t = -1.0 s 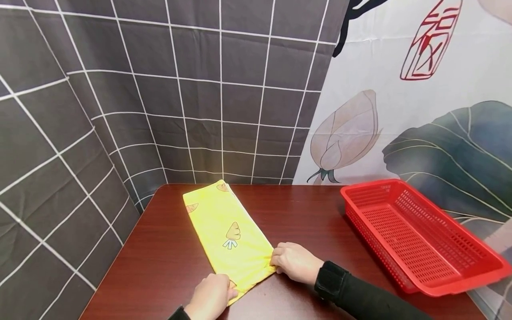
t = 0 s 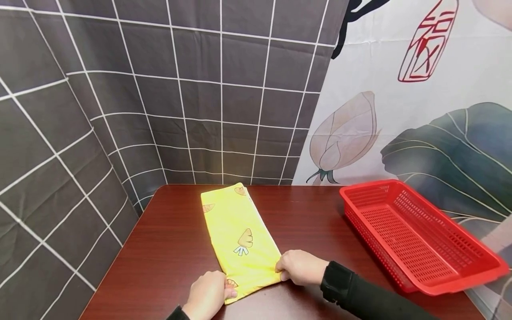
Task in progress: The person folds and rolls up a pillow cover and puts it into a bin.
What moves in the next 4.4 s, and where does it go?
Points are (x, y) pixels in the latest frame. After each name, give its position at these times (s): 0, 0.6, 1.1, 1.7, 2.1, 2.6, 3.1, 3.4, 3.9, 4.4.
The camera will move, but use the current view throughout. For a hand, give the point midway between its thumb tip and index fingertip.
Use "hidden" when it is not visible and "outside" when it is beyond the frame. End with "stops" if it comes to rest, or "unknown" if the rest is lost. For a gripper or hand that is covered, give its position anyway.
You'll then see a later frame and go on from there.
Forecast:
yellow pillow cover with carrot print: (239, 240) (243, 240) (243, 241) (249, 241) (254, 240) (253, 241) (252, 247) stops
left hand: (233, 297) (232, 296) (235, 292) (242, 295) (240, 286) (233, 291) (235, 311) (233, 314) (234, 304) (232, 296)
right hand: (285, 281) (284, 275) (281, 283) (287, 289) (289, 299) (282, 298) (281, 302) stops

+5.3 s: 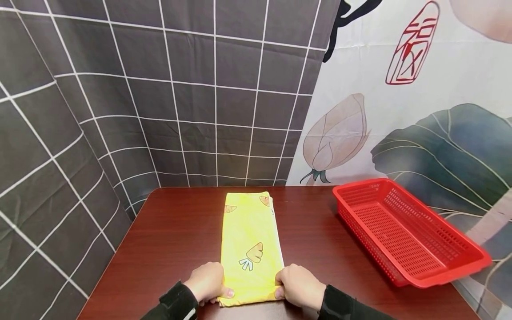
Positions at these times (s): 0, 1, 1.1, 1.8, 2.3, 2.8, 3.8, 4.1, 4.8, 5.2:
left hand: (228, 295) (228, 296) (228, 293) (229, 309) (232, 296) (230, 291) (230, 289) (229, 288) (232, 286) (234, 282)
right hand: (282, 298) (286, 299) (285, 298) (285, 297) (284, 294) (283, 293) (283, 281) stops

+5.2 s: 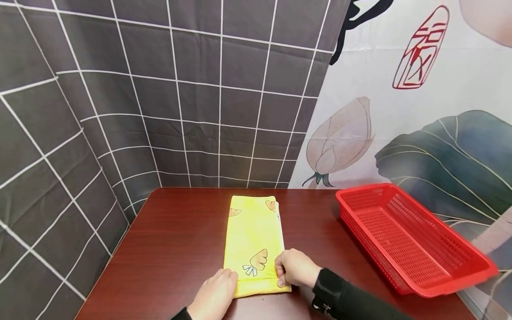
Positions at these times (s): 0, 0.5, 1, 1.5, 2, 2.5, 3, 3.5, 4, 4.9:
left hand: (235, 285) (234, 295) (230, 307) (229, 309) (232, 297) (233, 293) (232, 288) (231, 284) stops
right hand: (286, 284) (288, 291) (286, 290) (287, 295) (287, 290) (285, 288) (286, 291) (286, 295) (286, 295) (287, 282)

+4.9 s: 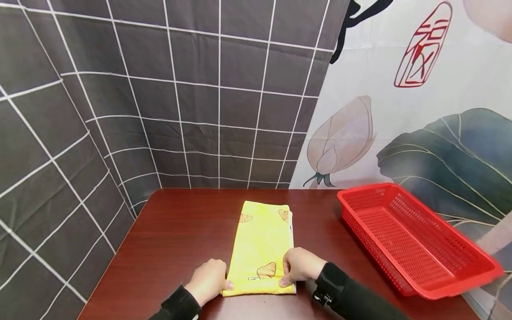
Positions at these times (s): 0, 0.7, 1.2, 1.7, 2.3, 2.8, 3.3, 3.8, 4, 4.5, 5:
left hand: (230, 287) (231, 288) (233, 286) (236, 298) (235, 290) (237, 283) unknown
right hand: (289, 284) (289, 292) (292, 297) (289, 294) (290, 296) (289, 297) stops

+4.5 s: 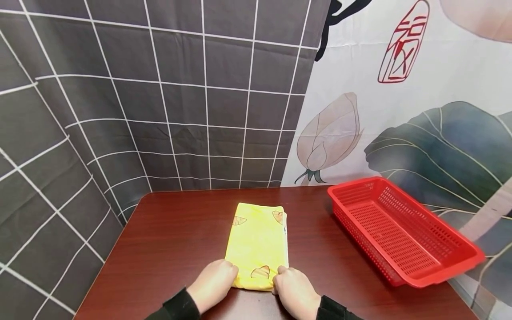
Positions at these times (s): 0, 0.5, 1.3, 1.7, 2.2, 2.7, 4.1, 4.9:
left hand: (232, 282) (233, 288) (233, 278) (235, 269) (236, 265) (235, 266) (233, 279) (235, 274)
right hand: (278, 294) (278, 292) (282, 292) (282, 289) (283, 282) (283, 275) (284, 282) (284, 282)

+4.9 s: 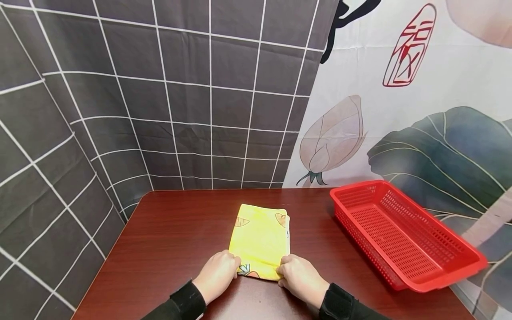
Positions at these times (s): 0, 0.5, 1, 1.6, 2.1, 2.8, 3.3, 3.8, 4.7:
yellow pillow cover with carrot print: (260, 242) (260, 242) (260, 242) (257, 245) (254, 248) (253, 251) (255, 252) stops
left hand: (236, 275) (238, 274) (237, 274) (236, 277) (236, 283) (236, 285) (234, 282) (235, 281) (235, 290)

